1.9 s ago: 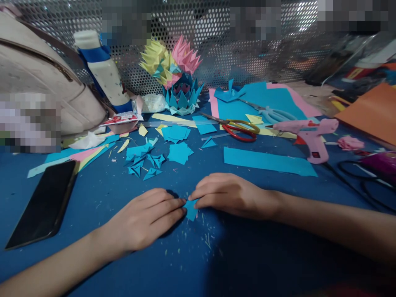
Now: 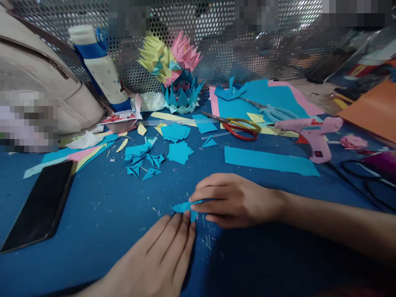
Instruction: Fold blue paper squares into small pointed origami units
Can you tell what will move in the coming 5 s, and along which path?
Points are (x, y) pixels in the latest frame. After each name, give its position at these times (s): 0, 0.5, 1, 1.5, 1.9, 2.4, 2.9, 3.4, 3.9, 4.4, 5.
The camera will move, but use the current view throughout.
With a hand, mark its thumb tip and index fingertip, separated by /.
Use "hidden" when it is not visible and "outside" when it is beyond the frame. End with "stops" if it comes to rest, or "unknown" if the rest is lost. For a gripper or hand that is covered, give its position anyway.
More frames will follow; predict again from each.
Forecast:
left hand: (184, 257)/(195, 229) (184, 260)/(195, 232) (183, 257)/(196, 228) (187, 213)/(190, 200) (186, 199)/(180, 206) (181, 205)/(180, 205) (180, 200)/(181, 203) (180, 215)/(195, 215) (180, 219)/(194, 216) stops
right hand: (209, 221)/(194, 214) (190, 228)/(172, 210) (211, 206)/(202, 207) (195, 217)/(194, 200) (200, 208)/(220, 210) (200, 205)/(199, 201) (199, 199)/(197, 203) (211, 211)/(196, 212) (211, 210)/(195, 210) (212, 214)/(197, 211) (211, 214)/(195, 212)

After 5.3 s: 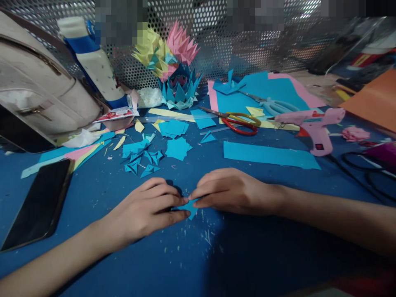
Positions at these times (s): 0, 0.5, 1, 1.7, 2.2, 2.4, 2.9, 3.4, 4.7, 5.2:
small blue paper square: (191, 209) (187, 205) (190, 211) (190, 208) (192, 200) (191, 196) (194, 205) stops
left hand: (178, 213)/(191, 213) (184, 257)/(195, 229) (183, 256)/(194, 226) (188, 218)/(187, 199) (187, 199)/(183, 199) (183, 189)/(180, 195) (185, 199)/(182, 203) (181, 206)/(184, 211) (181, 251)/(192, 224) (186, 226)/(190, 219)
right hand: (209, 209)/(193, 207) (202, 218)/(186, 204) (188, 219)/(173, 203) (200, 213)/(192, 198) (197, 192)/(203, 192) (198, 197)/(215, 197) (199, 196)/(197, 195) (206, 198)/(198, 199) (200, 201)/(174, 204) (212, 195)/(201, 196)

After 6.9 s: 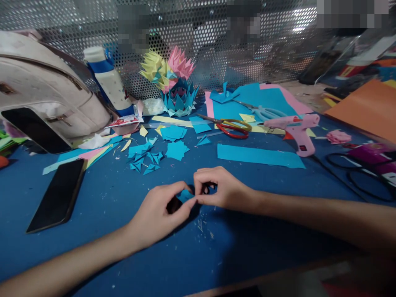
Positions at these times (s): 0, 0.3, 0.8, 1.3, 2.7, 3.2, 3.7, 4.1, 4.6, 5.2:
left hand: (194, 198)/(189, 204) (192, 195)/(191, 210) (187, 185)/(193, 216) (190, 199)/(194, 195) (175, 202)/(185, 201) (175, 202)/(185, 204) (179, 205)/(185, 205) (178, 211)/(185, 210) (174, 211)/(186, 209) (172, 214)/(185, 210)
right hand: (190, 199)/(201, 200) (187, 211)/(203, 205) (189, 206)/(205, 203) (189, 198)/(204, 196) (198, 202)/(193, 199) (200, 205)/(195, 199) (200, 207)/(197, 201) (200, 206)/(198, 202) (199, 206)/(198, 203) (203, 205)/(199, 203)

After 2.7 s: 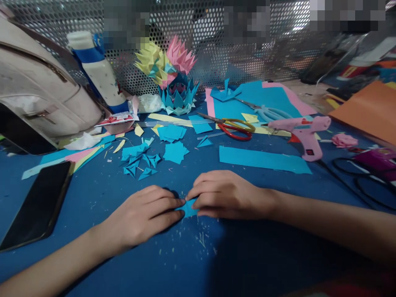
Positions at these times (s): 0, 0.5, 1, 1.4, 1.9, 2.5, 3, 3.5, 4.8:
left hand: (174, 217)/(185, 213) (174, 217)/(185, 217) (179, 221)/(185, 218) (177, 228)/(185, 223) (173, 229)/(186, 222) (171, 232)/(185, 224) (184, 258)/(198, 236) (185, 261)/(203, 247) (186, 198)/(186, 203)
right hand: (199, 214)/(194, 210) (202, 219)/(197, 211) (202, 221)/(199, 213) (202, 220)/(200, 214) (202, 221)/(200, 215) (206, 221)/(200, 215) (203, 220)/(198, 214) (188, 228)/(172, 209) (190, 208)/(192, 197)

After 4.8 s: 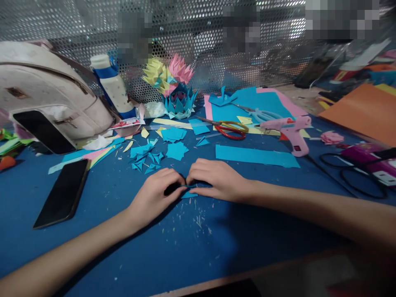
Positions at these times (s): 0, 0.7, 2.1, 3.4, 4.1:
small blue paper square: (189, 191) (188, 183) (192, 195) stops
left hand: (185, 185)/(185, 190) (184, 181)/(182, 172) (179, 200)/(189, 195) (179, 202)/(188, 198) (181, 200)/(192, 193)
right hand: (189, 193)/(191, 186) (191, 178)/(198, 182) (197, 189)/(191, 191) (200, 186)/(189, 191) (197, 190)/(190, 193)

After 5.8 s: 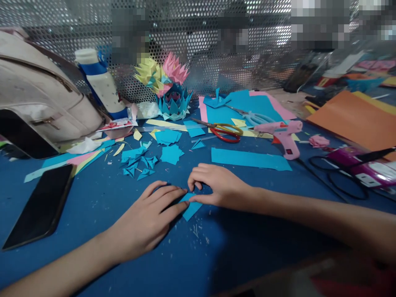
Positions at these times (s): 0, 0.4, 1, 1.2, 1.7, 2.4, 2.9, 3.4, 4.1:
small blue paper square: (191, 205) (190, 206) (189, 206) (190, 207) (190, 207) (197, 204) stops
left hand: (169, 214)/(190, 205) (165, 209)/(184, 206) (168, 208)/(189, 201) (170, 210)/(190, 203) (168, 211)/(191, 206) (173, 220)/(197, 209) (176, 223)/(194, 212) (177, 222)/(193, 210) (176, 220)/(192, 210)

